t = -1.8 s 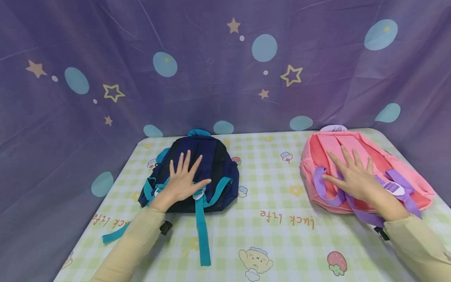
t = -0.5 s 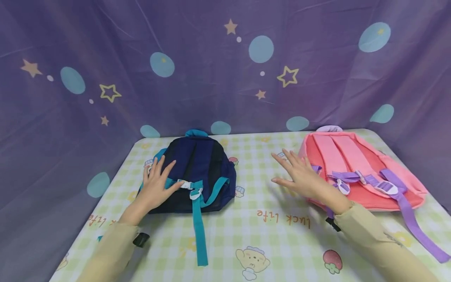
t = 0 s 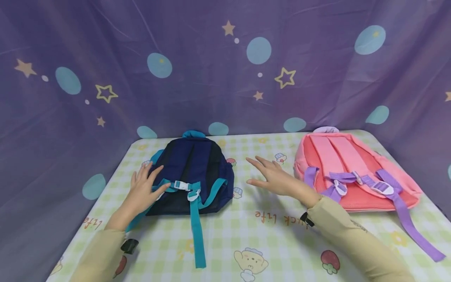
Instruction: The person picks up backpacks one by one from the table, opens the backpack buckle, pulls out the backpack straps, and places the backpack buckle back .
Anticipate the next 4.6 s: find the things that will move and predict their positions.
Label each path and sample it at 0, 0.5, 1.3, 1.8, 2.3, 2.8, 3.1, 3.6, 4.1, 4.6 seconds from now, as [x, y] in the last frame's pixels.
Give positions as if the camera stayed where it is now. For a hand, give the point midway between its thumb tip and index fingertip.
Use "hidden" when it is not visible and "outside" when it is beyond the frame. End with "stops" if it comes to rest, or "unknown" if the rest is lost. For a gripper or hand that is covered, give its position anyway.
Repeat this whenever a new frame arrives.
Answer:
navy backpack with teal straps: [189, 175] [189, 175] [189, 175] [200, 173] [212, 171] [223, 171] [228, 171] [234, 172] stops
left hand: [160, 176] [150, 181] [151, 185] [164, 182] [177, 181] [188, 182] [193, 182] [201, 183] [201, 181] [209, 175]
right hand: [242, 170] [227, 176] [220, 184] [231, 182] [245, 181] [257, 182] [262, 182] [269, 185] [272, 183] [261, 177]

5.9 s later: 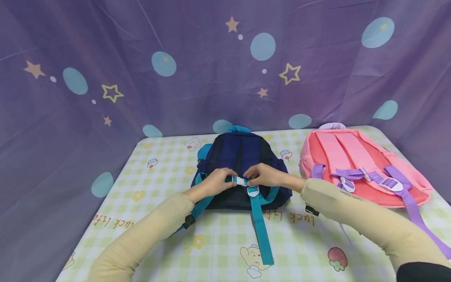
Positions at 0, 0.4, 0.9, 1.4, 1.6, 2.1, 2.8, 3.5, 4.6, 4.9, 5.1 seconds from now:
left hand: [232, 180] [232, 179] [232, 179] [232, 176] [232, 176] [230, 177] [226, 173] [224, 170] stops
right hand: [241, 180] [238, 181] [236, 181] [235, 179] [235, 179] [238, 179] [246, 182] [244, 181] [230, 174] stops

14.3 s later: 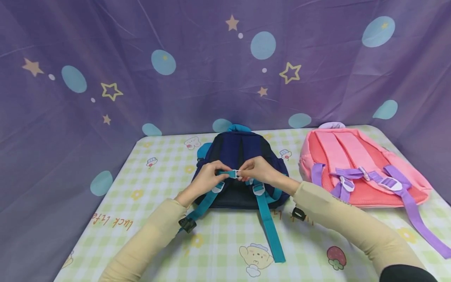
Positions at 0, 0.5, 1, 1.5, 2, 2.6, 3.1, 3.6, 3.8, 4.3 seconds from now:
left hand: [225, 174] [227, 176] [228, 182] [227, 184] [227, 187] [227, 181] [229, 177] [230, 177] [229, 177] [223, 175]
right hand: [233, 174] [236, 174] [237, 176] [236, 177] [238, 176] [237, 178] [237, 179] [238, 180] stops

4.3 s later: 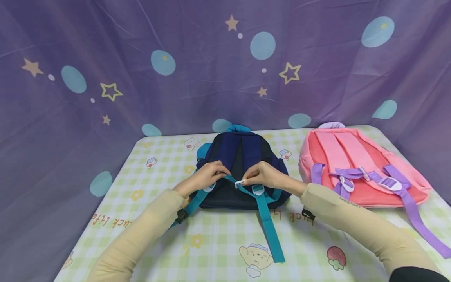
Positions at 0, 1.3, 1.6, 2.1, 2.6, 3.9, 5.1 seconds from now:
navy backpack with teal straps: [241, 169] [241, 169] [241, 170] [241, 170] [241, 170] [235, 170] [201, 171]
left hand: [223, 176] [218, 173] [219, 173] [219, 180] [212, 190] [201, 198] [166, 200]
right hand: [238, 183] [243, 194] [242, 194] [245, 194] [262, 189] [264, 197] [226, 196]

